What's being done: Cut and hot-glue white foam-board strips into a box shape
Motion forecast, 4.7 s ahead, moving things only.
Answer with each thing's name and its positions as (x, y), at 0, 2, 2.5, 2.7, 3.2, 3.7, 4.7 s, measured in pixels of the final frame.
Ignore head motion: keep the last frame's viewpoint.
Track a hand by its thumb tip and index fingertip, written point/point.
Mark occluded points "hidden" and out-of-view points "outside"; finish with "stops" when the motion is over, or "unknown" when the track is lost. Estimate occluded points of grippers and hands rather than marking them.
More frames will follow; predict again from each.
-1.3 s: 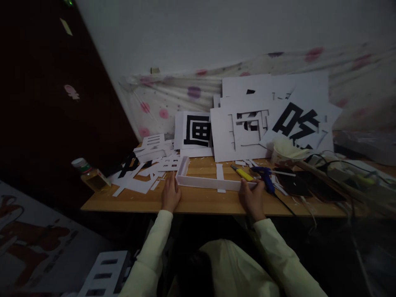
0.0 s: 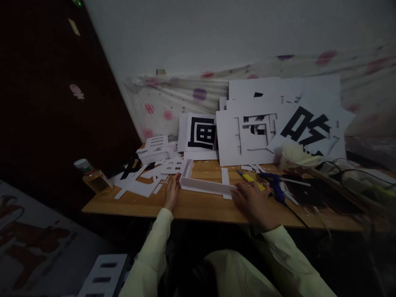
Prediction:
left hand: (173, 178)/(179, 173) (179, 178)/(183, 176) (179, 179)/(184, 178) (178, 178)/(184, 178) (179, 179)/(184, 178) (178, 183)/(184, 184) (179, 183)/(183, 191)

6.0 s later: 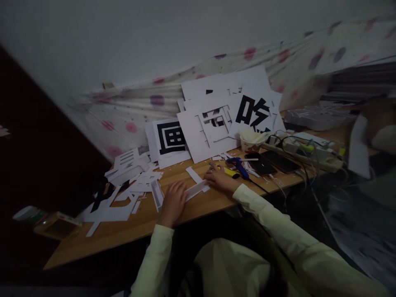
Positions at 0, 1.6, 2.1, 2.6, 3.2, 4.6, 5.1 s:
yellow utility knife: (228, 172) (224, 169) (222, 183) (219, 202) stops
U-shaped white foam-board frame: (157, 195) (157, 186) stops
left hand: (182, 191)/(185, 184) (179, 197)/(179, 199) (180, 197)/(180, 199) unknown
right hand: (206, 182)/(206, 183) (228, 177)/(227, 175) unknown

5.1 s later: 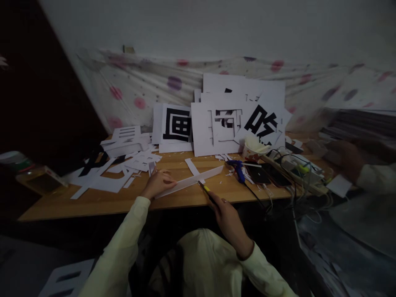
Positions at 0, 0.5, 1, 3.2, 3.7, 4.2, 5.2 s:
long white foam-board strip: (189, 181) (189, 181) (189, 164) hidden (201, 102) (200, 103) (195, 100)
yellow utility knife: (209, 196) (237, 167) (222, 170) (209, 125) (209, 126) (208, 127) (204, 128)
left hand: (176, 183)/(176, 185) (175, 183)/(175, 184) (174, 169)/(173, 170) unknown
right hand: (214, 204)/(208, 193) (235, 183)/(239, 165) (211, 176)/(214, 179) (205, 123)/(205, 122) (206, 123)/(206, 123) (205, 126)/(204, 125) (202, 126)/(203, 126)

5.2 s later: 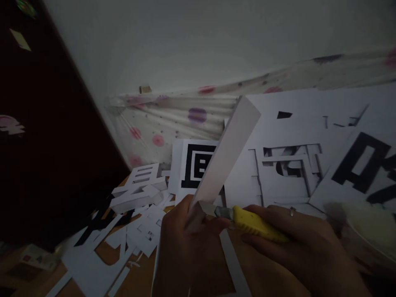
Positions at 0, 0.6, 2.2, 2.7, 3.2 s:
long white foam-board strip: (225, 161) (216, 158) outside outside hidden
yellow utility knife: (251, 222) (249, 221) outside stops
left hand: (223, 214)/(217, 213) (220, 213)/(202, 216) unknown
right hand: (245, 229)/(246, 213) (244, 230)/(245, 210) outside outside (196, 226)/(199, 220)

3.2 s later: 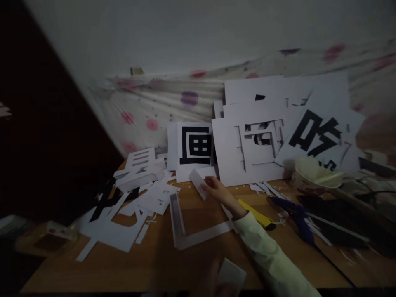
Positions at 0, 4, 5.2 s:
right hand: (201, 183)/(202, 179) (233, 225)/(227, 222) (228, 226)/(227, 220)

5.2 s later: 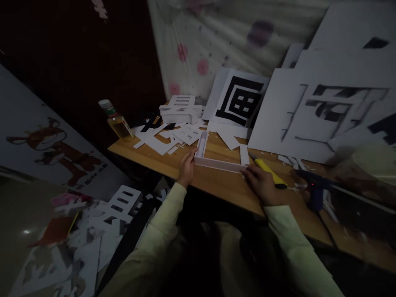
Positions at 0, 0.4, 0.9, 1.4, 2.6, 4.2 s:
long white foam-board strip: (220, 166) (220, 165) (222, 166) (221, 166) (224, 156) (268, 97)
left hand: (194, 152)/(198, 149) (199, 155)/(198, 149) (200, 156)/(198, 149) (200, 156)/(198, 149) (237, 161)/(237, 162) (251, 97)/(256, 94)
right hand: (242, 169)/(242, 168) (242, 171)/(242, 170) (249, 173)/(244, 164) (246, 168)/(245, 167) (241, 196)/(235, 191) unknown

